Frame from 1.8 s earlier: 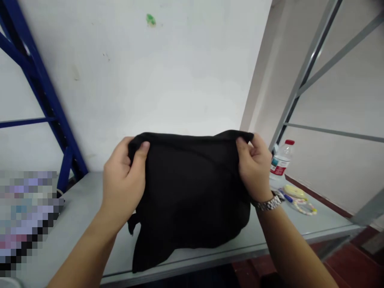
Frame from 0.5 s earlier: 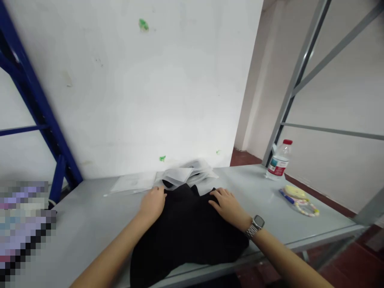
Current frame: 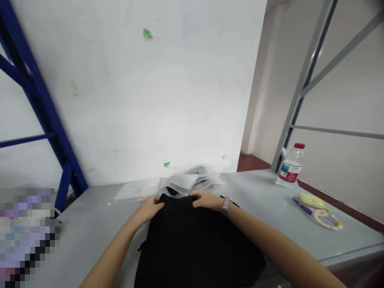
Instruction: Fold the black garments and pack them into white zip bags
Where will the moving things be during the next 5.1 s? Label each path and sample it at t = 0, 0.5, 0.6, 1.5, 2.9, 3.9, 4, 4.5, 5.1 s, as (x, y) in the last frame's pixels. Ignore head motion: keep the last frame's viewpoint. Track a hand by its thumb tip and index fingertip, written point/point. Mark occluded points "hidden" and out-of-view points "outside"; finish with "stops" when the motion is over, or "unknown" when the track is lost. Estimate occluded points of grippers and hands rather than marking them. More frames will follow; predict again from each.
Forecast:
black garment: (192, 244) (185, 242) (182, 252) stops
black garment: (173, 191) (172, 191) (172, 191) (182, 162) (126, 174) (54, 219) (84, 216) (162, 188) (203, 208)
white zip bag: (182, 184) (179, 185) (177, 185) (178, 166) (145, 176) (156, 181) (154, 185) stops
left hand: (164, 204)/(164, 206) (156, 202)/(155, 200) (157, 201)/(156, 196) (147, 196)/(149, 199) (80, 174)/(83, 176) (59, 129)/(68, 137) (102, 142)/(105, 148) (157, 163)/(160, 140) (187, 232)/(180, 203)
right hand: (194, 205)/(188, 204) (195, 194)/(194, 188) (192, 189)/(191, 183) (199, 157)/(201, 162) (170, 169)/(174, 173) (176, 173)/(174, 173) (175, 175)/(172, 172) (156, 192)/(169, 162) (199, 163)/(201, 163)

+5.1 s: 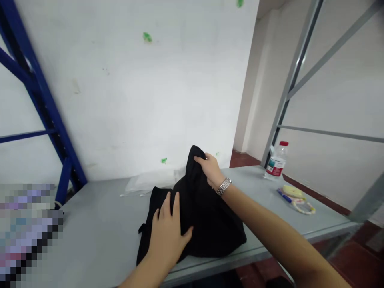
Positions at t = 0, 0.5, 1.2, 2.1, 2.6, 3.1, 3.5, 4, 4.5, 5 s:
black garment: (198, 196) (212, 196) (205, 192) (191, 214) (179, 218) (189, 217) (192, 214) (194, 220) (189, 221) (189, 221)
left hand: (184, 216)/(177, 191) (189, 217)/(187, 193) (154, 169)/(151, 168) (164, 186)/(161, 186) (150, 184)/(134, 190) (165, 181)/(163, 184) (158, 188)/(159, 191) (153, 222)/(155, 205) (189, 218)/(185, 196) (184, 205)/(181, 190)
right hand: (195, 157)/(196, 157) (214, 144)/(213, 145) (230, 146)/(229, 149) unknown

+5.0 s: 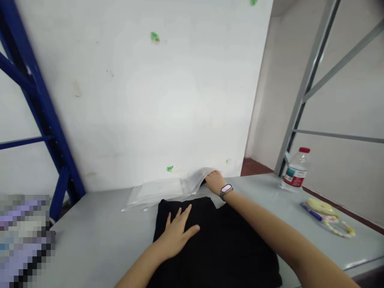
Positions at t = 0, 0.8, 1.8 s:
black garment: (203, 181) (193, 212) (195, 228)
white zip bag: (198, 179) (181, 191) (169, 191)
left hand: (198, 226)/(191, 206) (173, 199)/(167, 205) (192, 227)/(192, 208)
right hand: (207, 181)/(204, 176) (204, 219)/(199, 204) (212, 203)/(208, 202)

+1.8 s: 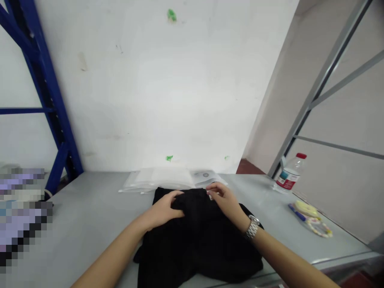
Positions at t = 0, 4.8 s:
black garment: (193, 212) (198, 241)
right hand: (209, 193)/(205, 192) (211, 180)/(209, 175)

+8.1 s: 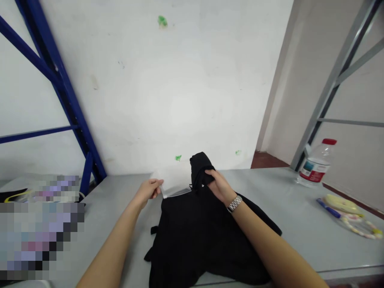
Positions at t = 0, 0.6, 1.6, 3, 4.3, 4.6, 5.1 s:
black garment: (202, 170) (199, 174) (197, 196) (180, 206) (214, 230) (211, 229) (208, 229)
white zip bag: (174, 180) (173, 177) (183, 176) stops
left hand: (165, 179)/(161, 187) (168, 182)/(170, 182) (178, 192)/(181, 192) (145, 162)/(143, 149) (165, 258)/(168, 255) (165, 221)/(153, 234) (170, 194)/(167, 189)

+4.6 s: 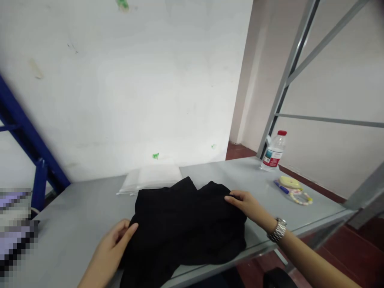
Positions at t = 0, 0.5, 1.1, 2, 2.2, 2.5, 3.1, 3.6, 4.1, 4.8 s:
black garment: (186, 224) (185, 224) (178, 228) (180, 217) (184, 217) (190, 207) (210, 202) (211, 201) (226, 198) (197, 167)
left hand: (138, 226)/(125, 242) (145, 196)/(143, 191) (138, 236)/(149, 228) (160, 213)/(157, 206) (174, 206)/(171, 205) (183, 202)/(178, 205) (184, 197)/(186, 206) (184, 199)/(185, 206) (185, 200)/(185, 207) (197, 192)/(195, 181)
right hand: (225, 199)/(230, 207) (207, 182)/(205, 177) (209, 212)/(206, 220) (182, 215)/(183, 229) (189, 224)/(190, 234) (171, 229)/(178, 206) (221, 197)/(226, 186) (202, 215)/(206, 195) (241, 197)/(240, 186) (206, 178)/(206, 162)

